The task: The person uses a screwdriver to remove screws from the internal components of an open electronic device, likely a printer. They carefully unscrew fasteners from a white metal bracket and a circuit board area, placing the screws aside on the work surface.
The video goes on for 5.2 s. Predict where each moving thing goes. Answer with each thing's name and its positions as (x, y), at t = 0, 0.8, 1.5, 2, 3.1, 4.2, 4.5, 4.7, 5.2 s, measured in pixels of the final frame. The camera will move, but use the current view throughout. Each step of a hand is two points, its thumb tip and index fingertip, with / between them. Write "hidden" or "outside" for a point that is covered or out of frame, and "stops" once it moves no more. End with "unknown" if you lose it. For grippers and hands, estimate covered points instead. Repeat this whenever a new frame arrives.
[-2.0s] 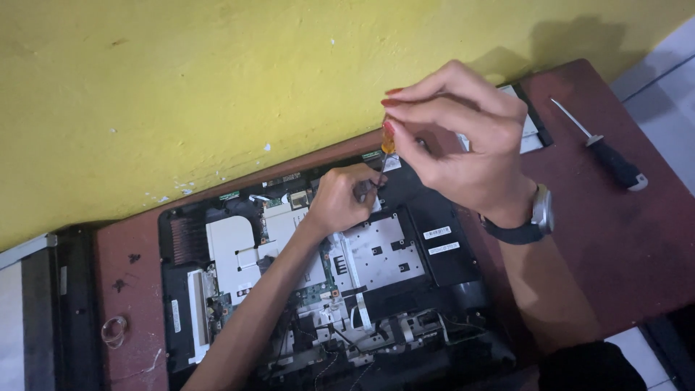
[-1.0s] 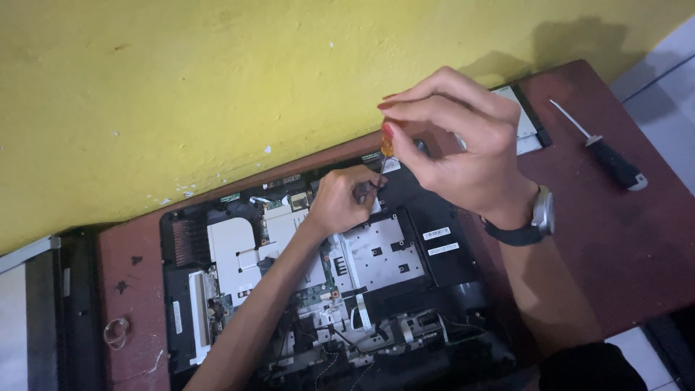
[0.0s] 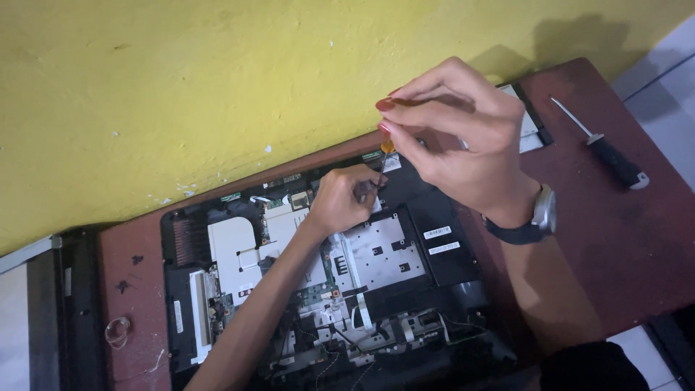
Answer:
right hand: (379, 115)/(383, 115) (386, 113)/(391, 116) (390, 114)/(385, 112) (387, 116)/(386, 117) (391, 123)/(384, 107) (387, 126)/(390, 112) (400, 125)/(395, 105) (388, 129)/(388, 114) (386, 132)/(387, 121)

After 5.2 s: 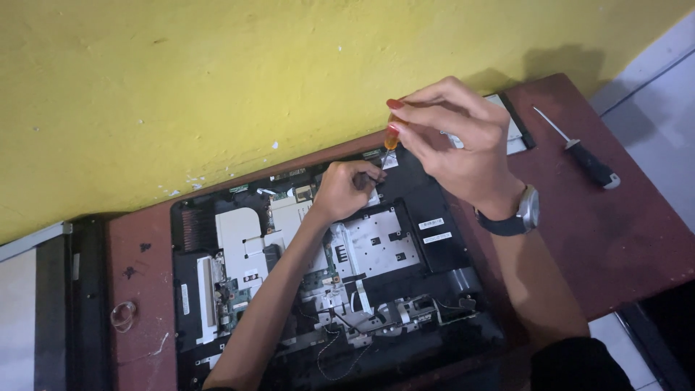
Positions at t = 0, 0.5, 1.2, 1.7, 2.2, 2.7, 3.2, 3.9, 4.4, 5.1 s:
left hand: (366, 184)/(384, 177) (365, 185)/(382, 181) (380, 182)/(381, 176) (368, 183)/(370, 177) (361, 191)/(362, 186) (364, 193)/(364, 187) (364, 194)/(364, 186) (353, 174)/(360, 172) stops
right hand: (391, 120)/(393, 108) (387, 122)/(384, 102) (396, 113)/(398, 88) (397, 117)/(396, 92) (393, 113)/(392, 89) (399, 111)/(399, 87) (394, 114)/(395, 90) (381, 124)/(394, 115) (380, 117)/(394, 111) (381, 120)/(400, 112)

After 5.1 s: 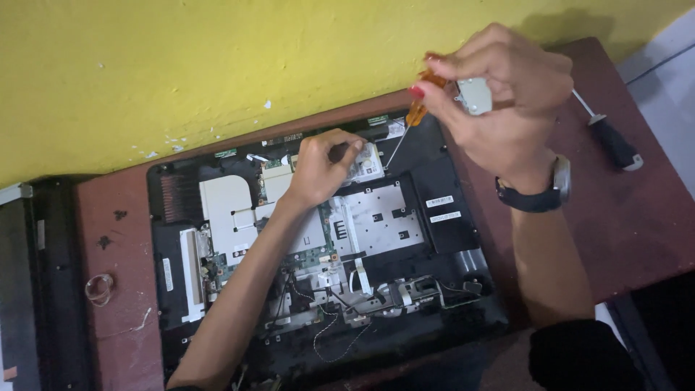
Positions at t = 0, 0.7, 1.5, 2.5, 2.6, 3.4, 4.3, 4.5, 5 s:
left hand: (361, 142)/(368, 142) (361, 146)/(366, 145) (361, 146)/(367, 146) (358, 150)/(364, 148) (357, 151)/(364, 148) (358, 148)/(364, 147) (357, 158)/(362, 149) stops
right hand: (409, 77)/(437, 67) (400, 87)/(416, 71) (398, 77)/(415, 91) (414, 91)/(413, 71) (413, 88)/(428, 70) (412, 83)/(433, 77) (415, 79)/(445, 80) (409, 86)/(444, 77) (409, 86)/(437, 84)

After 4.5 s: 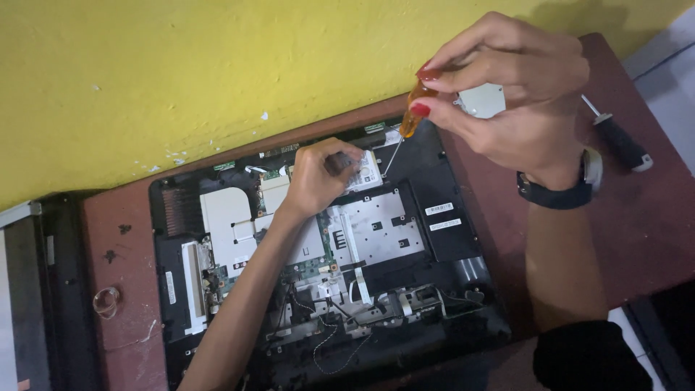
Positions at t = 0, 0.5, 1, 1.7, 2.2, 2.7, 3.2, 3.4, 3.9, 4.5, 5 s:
right hand: (402, 98)/(436, 89) (401, 99)/(429, 96) (401, 108)/(423, 102) (404, 105)/(428, 99) (417, 90)/(431, 94) (408, 89)/(424, 93) (413, 95)/(428, 91) (399, 97)/(412, 91) (407, 93)/(418, 90) (405, 105)/(418, 98) (403, 91)/(416, 91)

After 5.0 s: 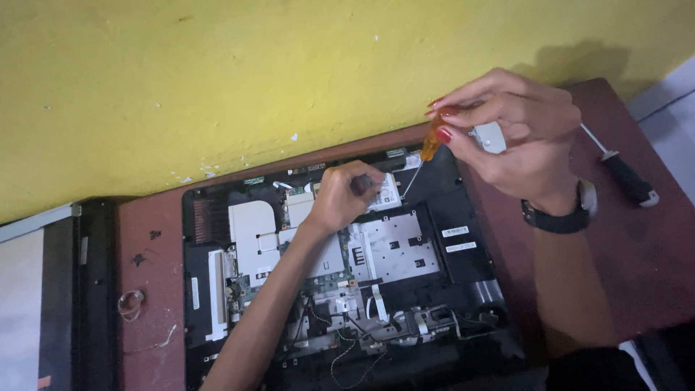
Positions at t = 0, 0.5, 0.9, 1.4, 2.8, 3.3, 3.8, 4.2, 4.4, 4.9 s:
right hand: (432, 122)/(444, 122) (435, 120)/(445, 112) (427, 120)/(445, 115) (429, 121)/(444, 116) (428, 123)/(445, 114) (434, 123)/(449, 114) (433, 124)/(447, 116) (433, 120)/(447, 116) (441, 119)/(457, 116) (430, 127)/(446, 124)

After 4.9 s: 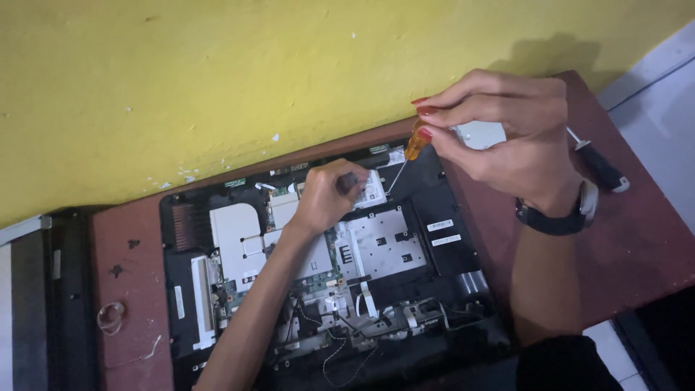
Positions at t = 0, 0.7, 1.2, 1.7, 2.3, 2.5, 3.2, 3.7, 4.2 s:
right hand: (412, 127)/(428, 124) (409, 122)/(424, 117) (412, 117)/(419, 107) (414, 117)/(427, 118) (412, 116)/(426, 112) (407, 119)/(422, 114) (410, 121)/(425, 119) (411, 119)/(424, 115) (413, 118)/(427, 120)

